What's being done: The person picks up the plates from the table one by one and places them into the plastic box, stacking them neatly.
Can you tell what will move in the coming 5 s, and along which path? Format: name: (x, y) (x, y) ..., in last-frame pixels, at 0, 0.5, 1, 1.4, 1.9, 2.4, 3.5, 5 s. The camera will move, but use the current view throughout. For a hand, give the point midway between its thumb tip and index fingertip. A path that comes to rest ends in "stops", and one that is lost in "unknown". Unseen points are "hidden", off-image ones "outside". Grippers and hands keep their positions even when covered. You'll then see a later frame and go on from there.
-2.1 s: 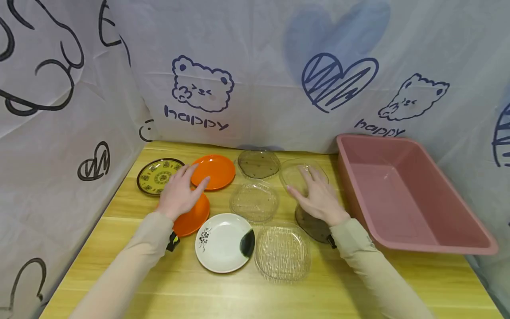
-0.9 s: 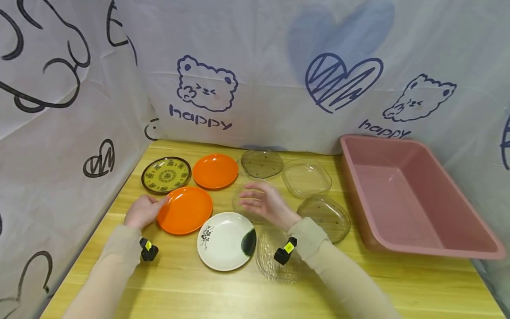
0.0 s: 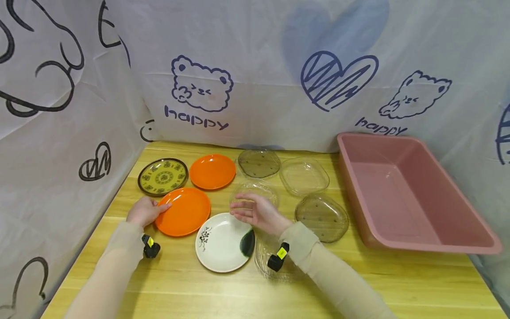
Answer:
orange plate: (182, 212) (182, 211) (182, 210) (183, 208) (188, 198) (209, 192) (254, 189) (276, 194)
left hand: (167, 207) (169, 204) (168, 198) (169, 194) (172, 186) (192, 178) (234, 174) (256, 178)
right hand: (237, 194) (238, 195) (244, 195) (249, 196) (254, 197) (266, 194) (285, 185) (285, 190)

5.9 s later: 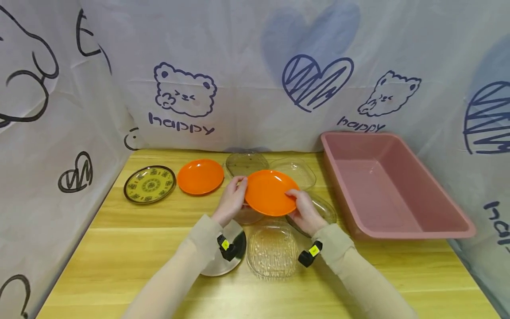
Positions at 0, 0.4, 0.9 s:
orange plate: (271, 192) (281, 186) (303, 176)
left hand: (247, 177) (249, 174) (263, 174)
right hand: (281, 188) (290, 182) (313, 173)

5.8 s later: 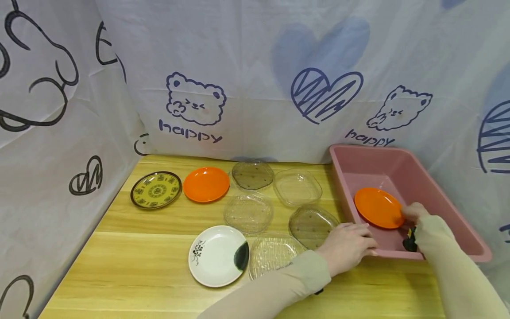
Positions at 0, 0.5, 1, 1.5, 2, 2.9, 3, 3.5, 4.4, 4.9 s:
left hand: (370, 245) (371, 245) (366, 236) (326, 214) (282, 201) (234, 204) (229, 206) (216, 217) (215, 228) (213, 230)

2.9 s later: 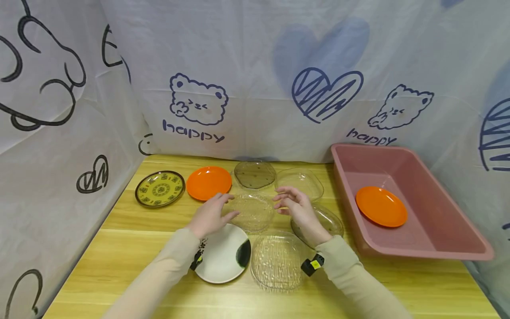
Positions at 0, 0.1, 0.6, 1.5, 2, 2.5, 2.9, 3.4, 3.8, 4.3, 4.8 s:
white plate with dark green patch: (222, 253) (222, 253) (222, 253) (221, 253) (221, 252) (221, 253) (220, 252) (217, 250) (214, 248) (212, 242) (213, 232)
left hand: (236, 202) (231, 204) (219, 215) (217, 226) (216, 228) (217, 227) (216, 226) (217, 221) (215, 218) (212, 213) (211, 206)
right hand: (276, 193) (273, 196) (263, 205) (258, 211) stops

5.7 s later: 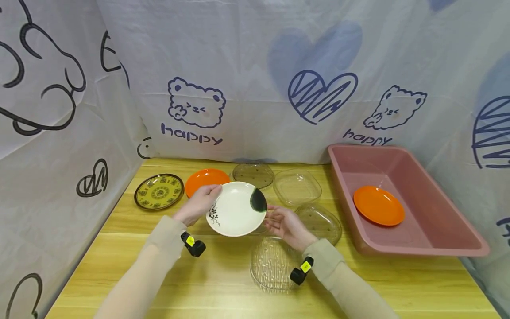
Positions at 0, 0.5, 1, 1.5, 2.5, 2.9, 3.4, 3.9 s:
white plate with dark green patch: (236, 209) (253, 202) (261, 201) (265, 201) (270, 201) (272, 202) (274, 202) (281, 198)
left hand: (225, 188) (235, 183) (240, 182) (241, 183) (247, 184) (251, 185) stops
right hand: (266, 208) (274, 200) (278, 192) (281, 189) (278, 199) (279, 201) (280, 201) (289, 198)

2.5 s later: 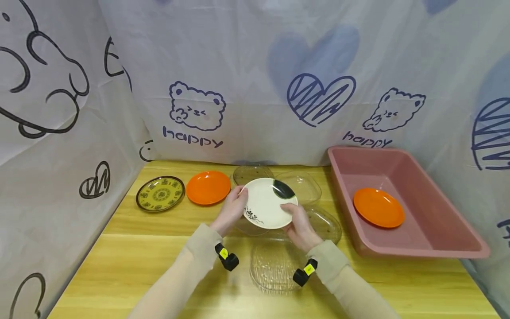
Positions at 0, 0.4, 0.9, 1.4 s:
white plate with dark green patch: (269, 203) (271, 204) (273, 204) (281, 200)
right hand: (277, 200) (278, 202) (280, 203) (288, 199)

